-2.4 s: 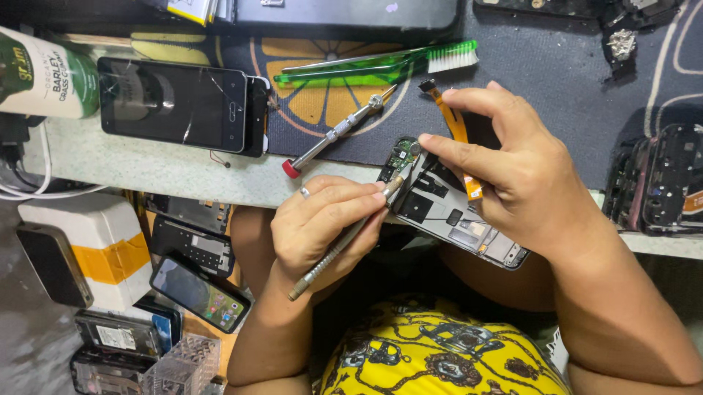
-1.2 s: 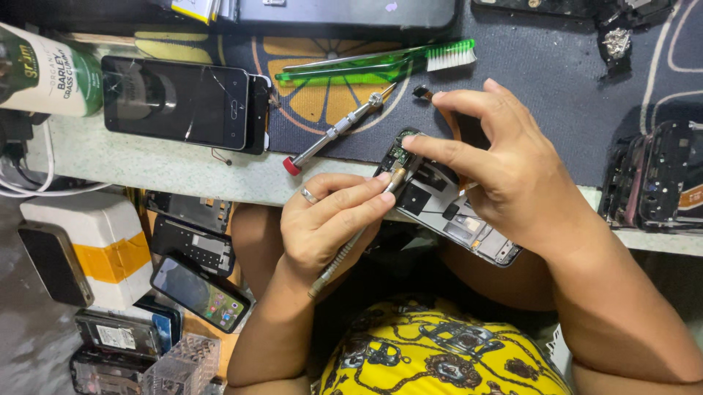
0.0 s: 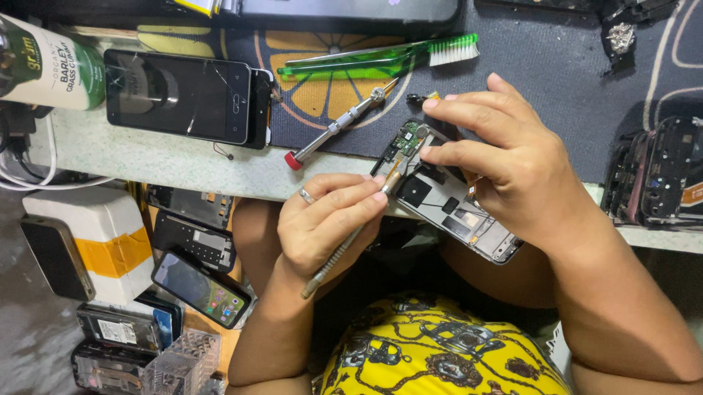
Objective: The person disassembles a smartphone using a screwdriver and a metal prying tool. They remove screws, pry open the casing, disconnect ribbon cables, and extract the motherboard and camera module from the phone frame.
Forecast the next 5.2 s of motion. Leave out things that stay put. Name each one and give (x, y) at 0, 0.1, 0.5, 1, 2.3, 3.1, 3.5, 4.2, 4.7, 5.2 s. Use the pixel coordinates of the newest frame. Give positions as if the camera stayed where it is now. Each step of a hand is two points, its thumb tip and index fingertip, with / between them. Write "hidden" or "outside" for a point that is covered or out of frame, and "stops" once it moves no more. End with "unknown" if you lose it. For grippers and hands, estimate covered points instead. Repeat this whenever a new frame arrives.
metal prying knife: (358, 228) (359, 231) (360, 232) (372, 233) (375, 233) (386, 236) stops
orange ribbon cable: (433, 99) (431, 100) (430, 103) (429, 107) (431, 107) (431, 106) (432, 104) (429, 107) (430, 107) (461, 145)
left hand: (382, 200)/(380, 192) (380, 201)/(381, 192) (385, 198)/(381, 193) (392, 199)/(390, 199) (395, 212)/(392, 209) (402, 215)/(395, 217) (408, 200)/(396, 208) (405, 200)/(390, 206) (401, 204)/(392, 209) (401, 216)/(393, 203)
right hand: (456, 167)/(429, 151) (459, 170)/(433, 153) (451, 174)/(431, 151) (449, 174)/(433, 159) (452, 172)/(435, 158) (455, 165)/(438, 158) (454, 168)/(438, 157) (458, 172)/(438, 160) (454, 172)/(436, 159) (464, 161)/(444, 156)

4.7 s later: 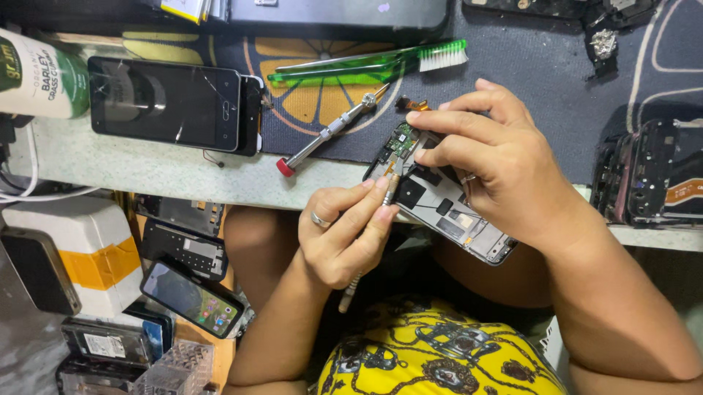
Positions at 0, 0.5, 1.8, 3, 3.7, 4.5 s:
metal prying knife: (372, 235) (377, 232) (395, 177) (340, 225) (346, 211) (356, 216)
opened smartphone frame: (442, 200) (439, 197) (440, 192) (442, 190) (437, 185) (437, 187)
orange ribbon cable: (422, 106) (452, 143) (455, 137) (462, 140) (464, 140) (465, 148)
left hand: (394, 203)/(386, 208) (395, 215)/(387, 202) (387, 211)/(370, 216) (375, 208)/(365, 188) (380, 175)/(369, 158) (380, 196)/(385, 183)
right hand: (446, 171)/(428, 157) (455, 160)/(436, 154) (448, 157)/(436, 154) (453, 164)/(435, 152) (459, 167)/(433, 144) (450, 166)/(435, 145)

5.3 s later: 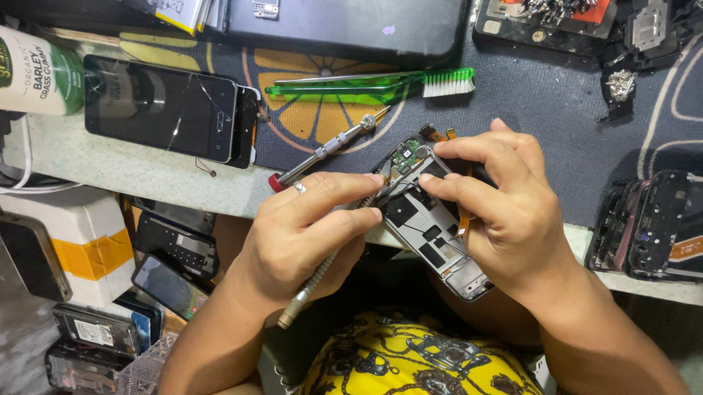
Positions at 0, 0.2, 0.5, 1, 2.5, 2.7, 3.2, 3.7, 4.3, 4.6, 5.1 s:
metal prying knife: (335, 250) (336, 251) (330, 244) (384, 268) (324, 269) (313, 244) (314, 281) (325, 262) (353, 263) (375, 281) (389, 274)
opened smartphone frame: (432, 221) (433, 221) (434, 222) (430, 220) (386, 172) (368, 168) (357, 167) (358, 172) stops
orange ribbon cable: (465, 203) (466, 206) (465, 206) (464, 174) (475, 167) (483, 175) (480, 170) (480, 176) (485, 176) stops
left hand: (362, 224)/(373, 208) (359, 227)/(374, 215) (356, 223)/(369, 208) (394, 271)/(402, 251) (352, 247)/(339, 233) (327, 233)/(327, 222) (364, 255)/(359, 238) (381, 242)/(379, 230) (394, 239)/(401, 232) (399, 251)/(413, 234) (408, 255)/(412, 240)
right hand: (442, 200)/(429, 179) (441, 200)/(429, 182) (453, 197)/(430, 179) (451, 180)/(444, 165) (439, 199)/(454, 188) (439, 203)/(461, 168) (454, 200)/(447, 169) (452, 208)/(455, 173) (456, 208)/(454, 174) (452, 207)/(443, 166) (446, 206)/(434, 166)

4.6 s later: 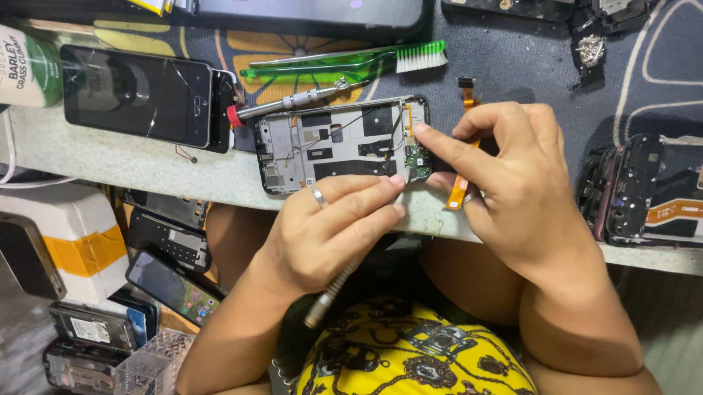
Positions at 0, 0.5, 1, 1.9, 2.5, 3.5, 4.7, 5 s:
metal prying knife: (359, 252) (373, 245) (375, 243) (366, 242) (379, 251) (367, 251) (364, 184) (371, 130)
opened smartphone frame: (344, 144) (343, 145) (345, 145) (342, 144) (340, 142) (337, 145) (365, 136) (365, 136)
orange ribbon cable: (468, 145) (466, 145) (465, 146) (461, 145) (461, 145) (455, 143) (534, 140) (545, 130)
small green circuit board: (417, 160) (417, 160) (417, 160) (417, 160) (417, 160) (411, 162) (499, 140) (511, 127)
left hand: (382, 222)/(395, 202) (392, 227)/(394, 209) (400, 219)/(386, 218) (389, 225)/(378, 219) (393, 212)/(385, 218) (385, 214)/(385, 202) (316, 170)/(334, 149) (313, 153)/(332, 114)
right hand: (435, 177)/(422, 133) (429, 177)/(414, 134) (430, 179)/(419, 137) (436, 179)/(414, 134) (436, 179)/(417, 135) (441, 176)/(415, 135) (503, 145)/(512, 136) (515, 130)/(520, 128)

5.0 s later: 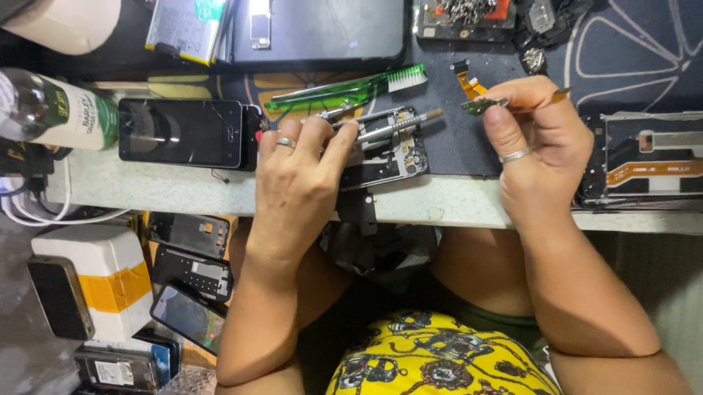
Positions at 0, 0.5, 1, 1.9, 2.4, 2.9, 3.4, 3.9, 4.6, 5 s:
metal prying knife: (379, 133) (394, 105) stops
orange ribbon cable: (509, 104) (474, 4) outside (444, 46) (453, 87) (458, 95) (420, 35) (419, 29) (424, 25) (419, 39)
small green circuit board: (483, 105) (423, 25) outside outside outside outside outside (418, 6) outside (411, 4)
left hand: (336, 152)/(350, 118) outside outside outside outside outside (392, 2)/outside (386, 19)/(381, 1) (401, 25)/outside (396, 14)/outside
right hand: (487, 109)/(490, 108) (430, 34)/(434, 15) (455, 7)/outside (437, 51)/outside (441, 30)/outside (427, 44)/(435, 9) (428, 41)/outside (427, 37)/(445, 17) (437, 24)/outside (429, 34)/outside

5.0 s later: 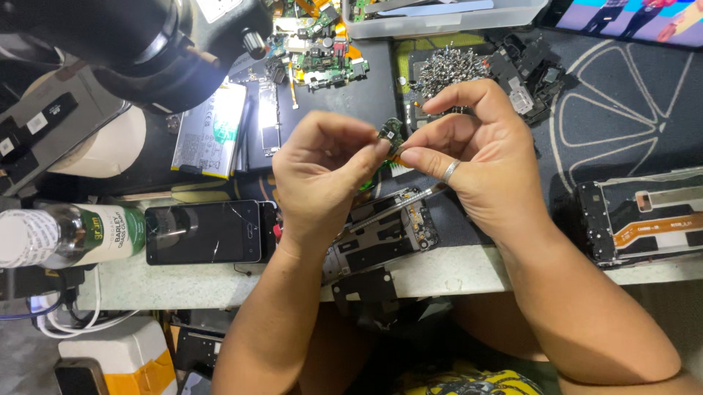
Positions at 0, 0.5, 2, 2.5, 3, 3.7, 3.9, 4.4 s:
left hand: (380, 145)/(368, 131) (381, 141)/(378, 125) (388, 151)/(384, 130) stops

